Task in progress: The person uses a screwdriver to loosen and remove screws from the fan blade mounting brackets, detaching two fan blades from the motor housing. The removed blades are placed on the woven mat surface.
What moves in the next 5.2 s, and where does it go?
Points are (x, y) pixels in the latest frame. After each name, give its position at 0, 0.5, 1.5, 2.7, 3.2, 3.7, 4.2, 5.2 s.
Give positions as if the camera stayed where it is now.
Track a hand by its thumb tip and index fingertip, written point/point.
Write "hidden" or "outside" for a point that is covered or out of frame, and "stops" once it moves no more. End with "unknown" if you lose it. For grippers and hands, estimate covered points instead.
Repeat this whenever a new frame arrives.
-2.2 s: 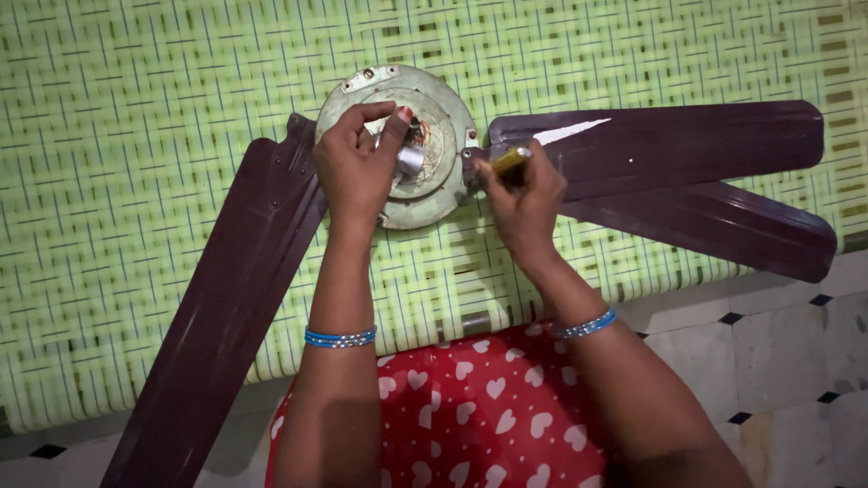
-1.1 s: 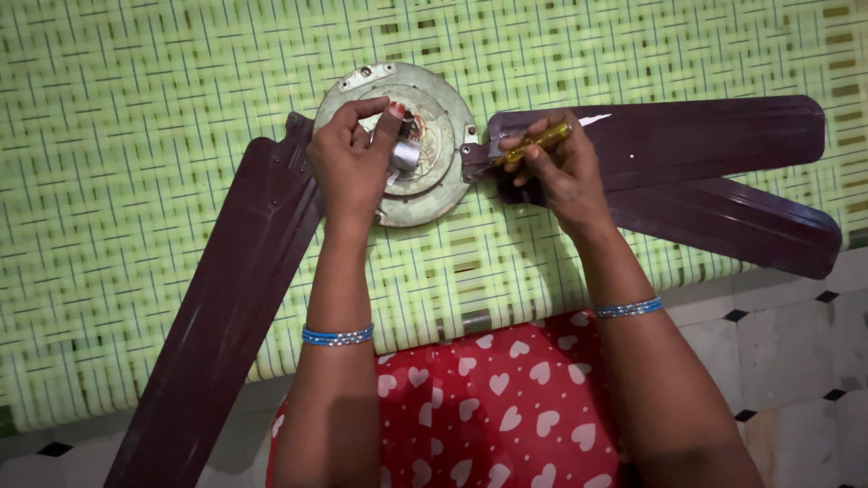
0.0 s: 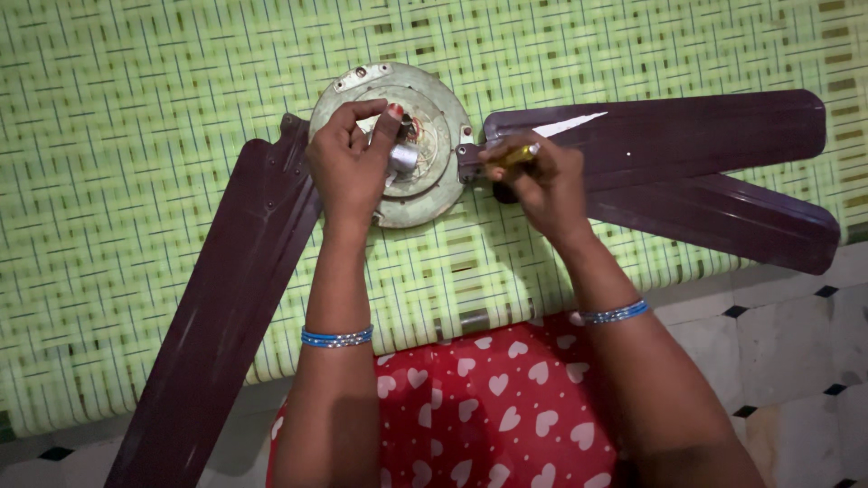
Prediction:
yellow-handled screwdriver: (513, 156) (512, 153) (518, 152) (519, 153) (522, 145) (522, 145) (528, 144) (535, 143)
right hand: (498, 161)/(495, 155) (495, 155)/(493, 150) (500, 155)/(504, 143) (503, 159)/(509, 149) (520, 143)/(534, 131) (518, 152)/(518, 142) (521, 138)/(523, 138) (529, 147)/(545, 112)

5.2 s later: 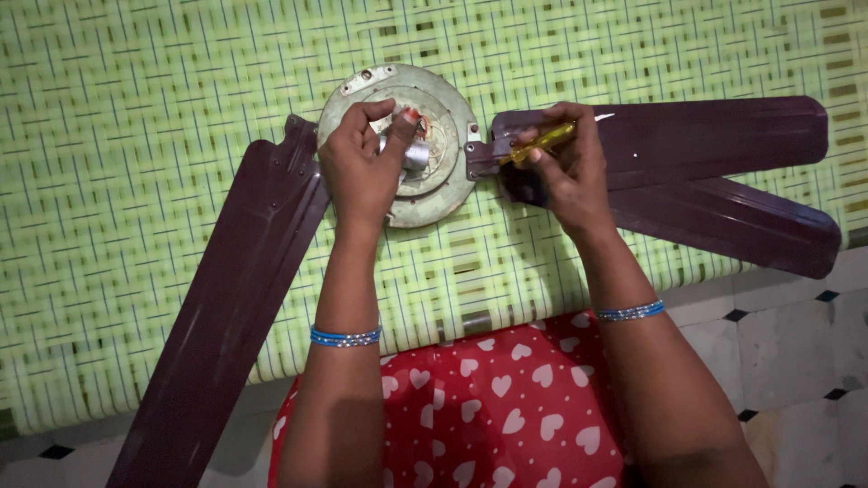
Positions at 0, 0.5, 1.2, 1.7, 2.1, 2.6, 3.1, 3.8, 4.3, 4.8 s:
right hand: (531, 148)/(548, 113) (525, 146)/(549, 116) (527, 147)/(537, 133) (531, 147)/(538, 108) (515, 146)/(537, 114) (527, 147)/(547, 113) (523, 146)/(542, 117) (526, 146)/(539, 116) (526, 145)/(530, 124) (541, 141)/(549, 114)

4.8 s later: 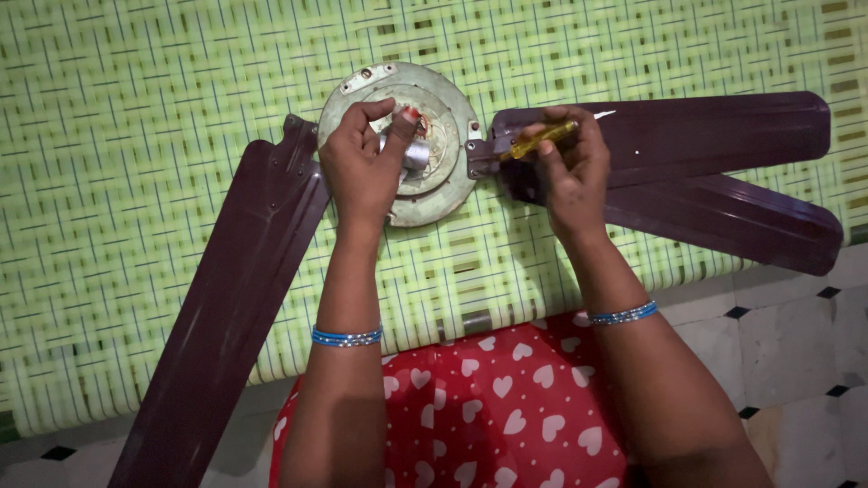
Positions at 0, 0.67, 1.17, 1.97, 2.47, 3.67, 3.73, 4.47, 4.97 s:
right hand: (541, 140)/(548, 112) (531, 139)/(552, 107) (525, 142)/(540, 123) (527, 144)/(546, 121) (521, 148)/(532, 136) (530, 136)/(539, 126) (530, 138)/(541, 120) (529, 145)/(531, 117) (520, 147)/(525, 125)

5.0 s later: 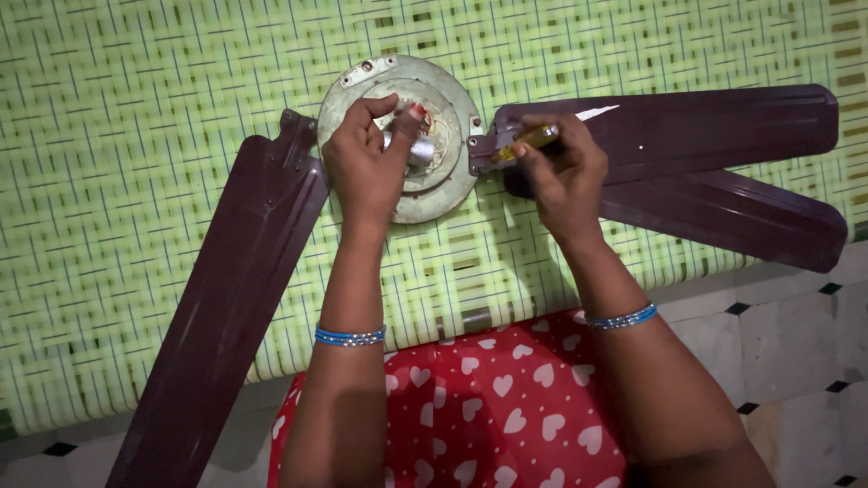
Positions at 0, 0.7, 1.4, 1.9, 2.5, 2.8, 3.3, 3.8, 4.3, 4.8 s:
right hand: (520, 144)/(524, 122) (529, 139)/(541, 99) (515, 145)/(522, 133) (531, 144)/(542, 108) (535, 138)/(547, 107) (539, 135)/(548, 105) (538, 132)/(549, 112) (539, 133)/(548, 108) (526, 141)/(537, 116) (531, 138)/(539, 98)

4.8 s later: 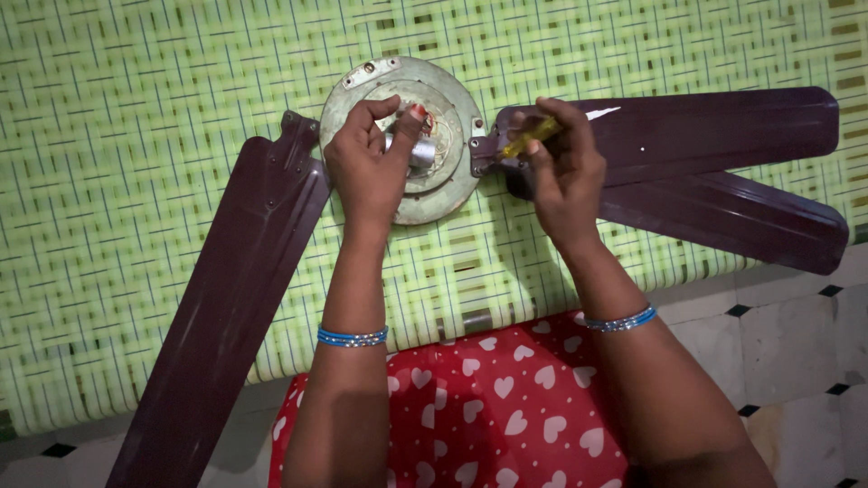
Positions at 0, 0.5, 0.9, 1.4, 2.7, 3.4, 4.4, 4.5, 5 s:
right hand: (532, 140)/(541, 100) (536, 137)/(551, 96) (534, 140)/(549, 94) (533, 135)/(544, 105) (539, 135)/(551, 104) (540, 136)/(554, 99) (523, 142)/(540, 122) stops

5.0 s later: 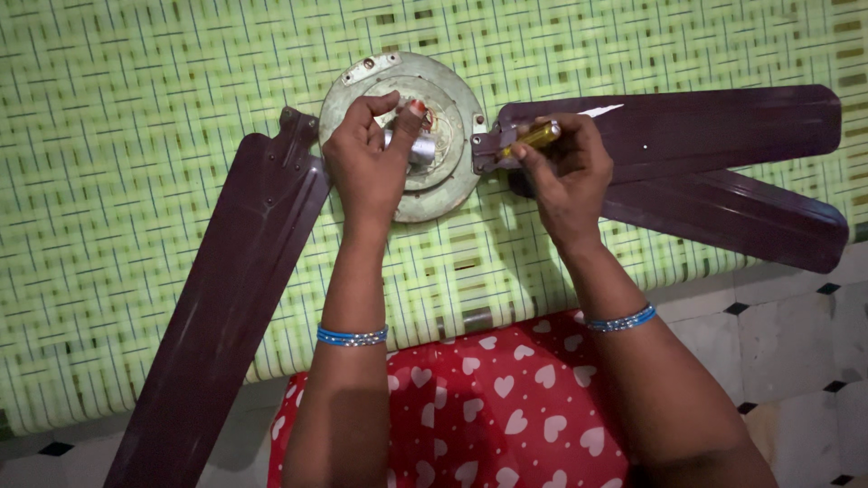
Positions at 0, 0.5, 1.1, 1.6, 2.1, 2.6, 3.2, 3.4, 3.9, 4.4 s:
yellow-handled screwdriver: (529, 141) (530, 141) (527, 140) (525, 138) (448, 149) (500, 144) (512, 161) (509, 164) stops
right hand: (520, 145)/(541, 123) (528, 143)/(532, 115) (522, 141)/(542, 97) (533, 139)/(538, 105) (493, 160)/(499, 123) (497, 147)/(499, 136) (484, 171)/(495, 160) (480, 173)/(492, 160) (484, 173)/(499, 156) (488, 173)/(495, 150)

